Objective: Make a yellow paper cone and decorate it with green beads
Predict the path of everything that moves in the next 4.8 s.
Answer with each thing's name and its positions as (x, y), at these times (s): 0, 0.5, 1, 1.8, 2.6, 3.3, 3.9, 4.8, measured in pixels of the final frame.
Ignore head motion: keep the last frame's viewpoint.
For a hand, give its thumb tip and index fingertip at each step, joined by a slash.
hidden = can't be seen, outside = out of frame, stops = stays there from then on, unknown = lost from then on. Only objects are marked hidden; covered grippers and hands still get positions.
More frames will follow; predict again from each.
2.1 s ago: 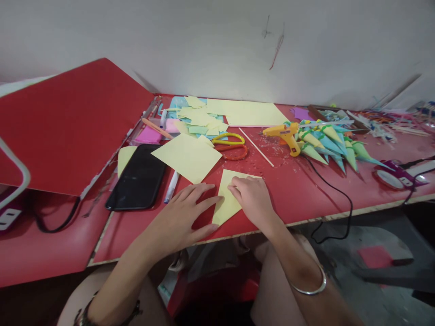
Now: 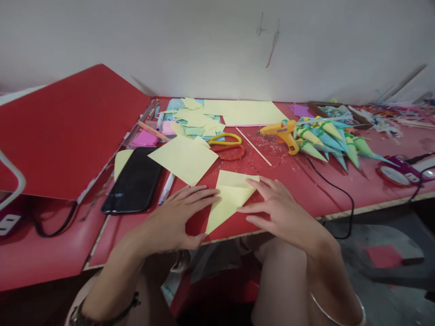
yellow folded paper sheet: (230, 196) (230, 195) (229, 194) (228, 193) (226, 206) (229, 210) (233, 211) (231, 203)
left hand: (203, 233)/(222, 199) (203, 233)/(222, 199) (200, 232)/(221, 199) (216, 206)/(223, 198) (204, 217)/(224, 201) (214, 225)/(221, 224) (222, 226)/(224, 231) (219, 218)/(215, 211)
right hand: (248, 216)/(238, 211) (257, 210)/(251, 198) (260, 197)/(254, 185) (239, 200)/(237, 201) (240, 206)/(235, 210) (242, 221)/(230, 219) (242, 223)/(234, 223) (236, 209)/(242, 213)

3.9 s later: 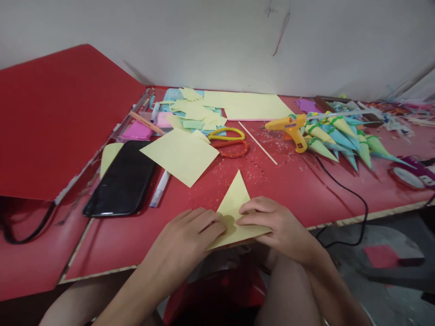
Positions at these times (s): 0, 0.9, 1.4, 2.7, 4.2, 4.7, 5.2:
yellow folded paper sheet: (235, 215) (232, 206) (232, 204) (234, 205) (228, 205) (229, 205) (226, 208)
left hand: (222, 232)/(224, 237) (219, 222)/(214, 214) (204, 220)/(224, 217) (199, 222)/(220, 206) (190, 241)/(205, 232) (190, 242)/(205, 232) (185, 246)/(194, 246)
right hand: (245, 229)/(235, 229) (237, 212)/(244, 217) (239, 210)/(238, 200) (282, 222)/(260, 213) (228, 185)/(235, 184) (245, 158)/(242, 160) (239, 208)/(225, 199)

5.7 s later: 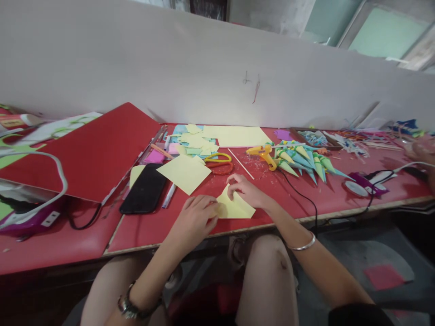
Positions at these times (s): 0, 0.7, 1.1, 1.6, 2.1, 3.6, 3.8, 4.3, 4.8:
yellow folded paper sheet: (232, 206) (233, 208) (231, 210) (230, 213) (223, 209) (224, 211) (225, 211) (225, 211) (222, 206)
yellow paper strip: hidden hidden (239, 207) (240, 206) (241, 203) (241, 174) (218, 155) (197, 143) (197, 142)
left hand: (214, 215)/(220, 208) (216, 207)/(222, 201) (220, 206)/(221, 200) (221, 207)/(222, 194) (222, 216)/(231, 202) (225, 217)/(224, 197) (224, 217)/(223, 194) (226, 222)/(224, 192) (211, 216)/(220, 203)
right hand: (235, 193)/(230, 203) (231, 188)/(227, 186) (234, 192)/(228, 191) (240, 192)/(234, 191) (243, 203)/(242, 186) (243, 181)/(245, 159) (222, 157)/(222, 146) (203, 142)/(203, 132) (244, 194)/(223, 192)

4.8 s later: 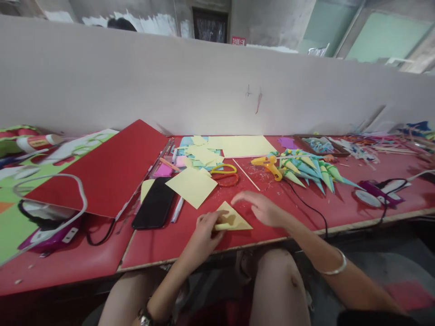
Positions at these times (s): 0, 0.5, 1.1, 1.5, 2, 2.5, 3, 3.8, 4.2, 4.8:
yellow folded paper sheet: (230, 218) (229, 236) (225, 231) (225, 229) (224, 229) (224, 229) (225, 226) (224, 229) (224, 227) (222, 233)
left hand: (220, 229)/(228, 215) (219, 243)/(222, 245) (213, 245)/(216, 245) (210, 236)/(205, 246) (210, 230)/(203, 243) (203, 241)/(217, 230) (201, 243)/(215, 228) (197, 242)/(212, 226) (198, 243)/(214, 225) (221, 240)/(217, 247)
right hand: (252, 207)/(231, 205) (245, 240)/(239, 237) (243, 239)/(238, 241) (238, 225)/(246, 237) (238, 222)/(245, 234) (237, 222)/(242, 229) (216, 252)/(205, 246) (266, 242)/(246, 234) (260, 234)/(250, 231) (231, 239)/(228, 241)

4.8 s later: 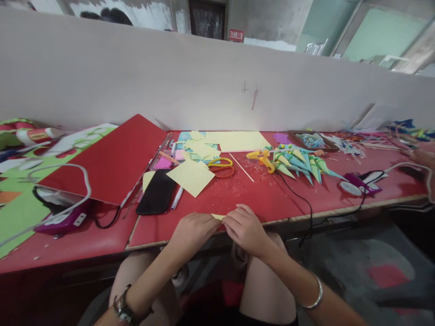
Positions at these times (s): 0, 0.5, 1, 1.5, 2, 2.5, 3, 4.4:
yellow folded paper sheet: (218, 217) (218, 221) (221, 221) (220, 221) (208, 205) (201, 193) (212, 185) (205, 184)
left hand: (217, 224)/(213, 230) (210, 219)/(208, 222) (216, 214)/(213, 221) (187, 205)/(186, 216) (206, 209)/(216, 203) (204, 193)/(213, 187) (203, 187)/(194, 203) (207, 187)/(205, 179)
right hand: (226, 222)/(223, 224) (242, 201)/(238, 207) (220, 217)/(222, 223) (235, 209)/(238, 219) (222, 198)/(224, 209) (204, 215)/(211, 182) (222, 177)/(220, 171) (219, 185)/(222, 195)

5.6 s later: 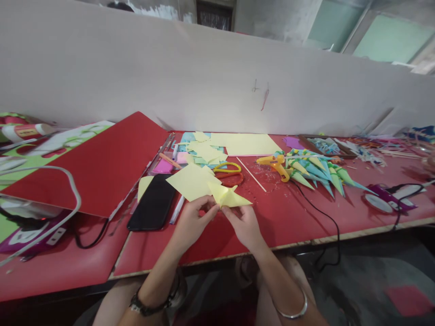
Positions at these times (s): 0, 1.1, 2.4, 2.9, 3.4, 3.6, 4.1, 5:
yellow folded paper sheet: (226, 197) (224, 199) (218, 204) (225, 207) (225, 209) (225, 207) (224, 210) (217, 207)
left hand: (218, 207)/(218, 213) (219, 208)/(220, 210) (219, 205)/(212, 222) (221, 210)/(211, 229) (218, 210)/(208, 229) (217, 208)/(208, 226) (218, 209)/(212, 225) (211, 204)/(207, 224)
right hand: (221, 206)/(217, 203) (225, 203)/(223, 200) (226, 203)/(228, 200) (227, 204)/(229, 212) (224, 207)/(237, 219) (227, 204)/(233, 217) (225, 207)/(226, 220) (219, 225)/(215, 199)

